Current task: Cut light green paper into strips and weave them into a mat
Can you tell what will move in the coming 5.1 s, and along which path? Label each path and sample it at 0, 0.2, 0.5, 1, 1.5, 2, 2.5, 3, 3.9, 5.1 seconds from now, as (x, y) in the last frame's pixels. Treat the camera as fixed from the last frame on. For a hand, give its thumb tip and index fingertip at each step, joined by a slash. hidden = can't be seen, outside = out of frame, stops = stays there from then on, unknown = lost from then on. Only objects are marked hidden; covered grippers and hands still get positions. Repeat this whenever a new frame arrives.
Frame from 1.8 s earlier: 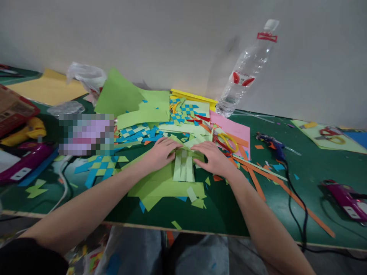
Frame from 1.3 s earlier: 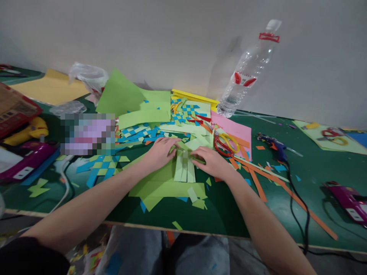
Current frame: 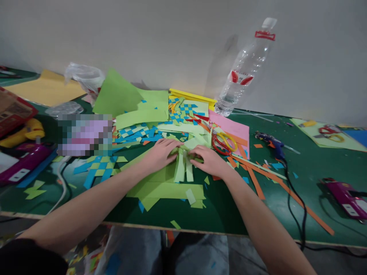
light green woven paper mat: (183, 163) (183, 163) (183, 164) (183, 165) (182, 160) (181, 157) (181, 156) (182, 160) stops
left hand: (175, 153)/(183, 145) (174, 155)/(185, 147) (175, 156)/(189, 154) (177, 158)/(190, 161) (171, 152)/(186, 154) (164, 148)/(181, 145) (180, 155)/(183, 145) (183, 158)/(185, 150) (182, 156)/(185, 150) (185, 161)/(188, 154)
right hand: (192, 161)/(188, 157) (192, 161)/(189, 157) (191, 161)/(189, 157) (194, 157)/(192, 157) (206, 144)/(204, 145) (205, 146)/(202, 144) (206, 144)/(203, 146) (192, 154)/(190, 144) (200, 146)/(201, 145) (189, 158)/(189, 149)

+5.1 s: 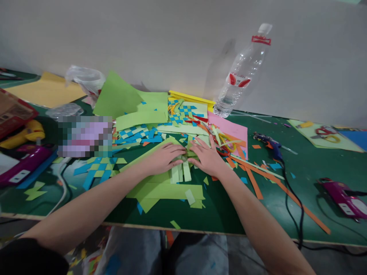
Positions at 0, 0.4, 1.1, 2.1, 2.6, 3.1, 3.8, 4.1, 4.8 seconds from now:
green paper strip: (190, 142) (190, 142) (208, 129) (216, 124) (215, 125) stops
left hand: (184, 161)/(187, 155) (184, 161)/(188, 154) (183, 164)/(188, 154) (184, 176)/(193, 159) (184, 185)/(195, 175) (184, 183)/(191, 184) (183, 166)/(189, 165) (178, 153)/(175, 156) (181, 154)/(181, 141)
right hand: (188, 159)/(188, 150) (188, 158)/(187, 150) (204, 143)/(206, 127) (205, 142)/(214, 123) (204, 143)/(212, 123) (205, 142)/(210, 124) (205, 142)/(212, 123) (205, 142)/(212, 124) (204, 142)/(209, 125)

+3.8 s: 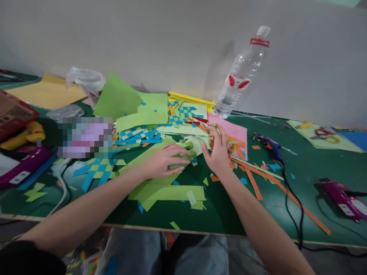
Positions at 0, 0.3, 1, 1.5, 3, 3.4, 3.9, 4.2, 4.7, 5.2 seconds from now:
green paper strip: (214, 125) (214, 125) (212, 126) (211, 127) (209, 127) (210, 127) (210, 126) (202, 128) (187, 134) (186, 138)
left hand: (183, 167)/(189, 166) (177, 154)/(175, 156) (181, 155)/(181, 142) (179, 157)/(183, 148) (182, 161)/(182, 159) (180, 157)/(181, 152) (183, 164)/(184, 156) (178, 150)/(181, 142) (181, 152)/(174, 124) (181, 150)/(177, 148)
right hand: (204, 143)/(211, 124) (204, 143)/(211, 125) (204, 143)/(208, 126) (204, 143)/(208, 126) (203, 144)/(207, 127) (205, 144)/(209, 126) (206, 145)/(213, 124) (202, 149)/(210, 128) (192, 159)/(191, 136) (209, 142)/(195, 131)

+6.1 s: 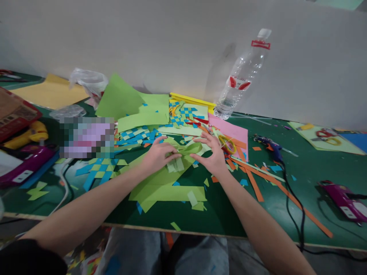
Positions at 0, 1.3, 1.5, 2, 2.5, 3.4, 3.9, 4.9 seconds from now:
green paper strip: (190, 149) (187, 148) (186, 147) (185, 147) (186, 146) (198, 132) (201, 130) (181, 145)
left hand: (181, 156)/(175, 158) (179, 148)/(176, 149) (178, 146)/(175, 148) (177, 144)/(174, 146) (173, 142)/(173, 143) (171, 142)/(171, 135) (167, 136)/(176, 137) (184, 155)/(180, 155)
right hand: (190, 154)/(201, 134) (195, 151)/(196, 144) (194, 151)/(196, 146) (193, 151)/(196, 148) (193, 151)/(196, 150) (206, 140)/(209, 138) (208, 139)/(212, 138) (187, 158)/(192, 158)

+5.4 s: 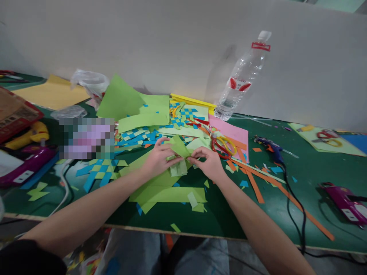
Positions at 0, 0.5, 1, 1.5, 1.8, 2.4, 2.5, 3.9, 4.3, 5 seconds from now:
green paper strip: (179, 147) (173, 141) (167, 134) (167, 133) (169, 137) (173, 141) (173, 141) (173, 142) (169, 138) (170, 140)
left hand: (184, 159)/(182, 159) (179, 149)/(175, 156) (169, 139)/(165, 143) (169, 139)/(165, 140) (168, 141)/(165, 141) (173, 144)/(169, 147) (173, 144)/(169, 147) (177, 147)/(177, 152) (173, 143)/(174, 145) (177, 147)/(176, 148)
right hand: (187, 159)/(193, 158) (187, 158)/(191, 158) (186, 159)/(184, 150) (185, 162)/(182, 157) (188, 158)/(184, 160) (187, 159)/(183, 153) (187, 160)/(183, 153) (184, 164)/(183, 154) stops

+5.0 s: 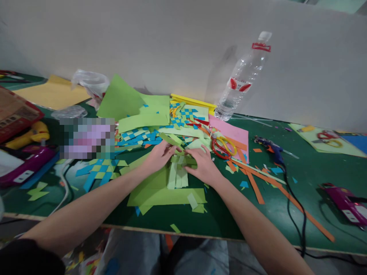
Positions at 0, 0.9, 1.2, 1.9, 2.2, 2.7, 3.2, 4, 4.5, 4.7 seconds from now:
green paper strip: (170, 140) (171, 141) (168, 138) (165, 135) (171, 142) (174, 145) (176, 139) (177, 137) (162, 140) (158, 136)
left hand: (177, 147)/(176, 148) (177, 146)/(175, 148) (173, 143)/(169, 146) (172, 139)/(166, 142) (175, 144)/(169, 142) (175, 151)/(173, 142) (169, 146)/(173, 139) (168, 145)/(168, 136) (164, 144)/(169, 141) (165, 145)/(169, 144)

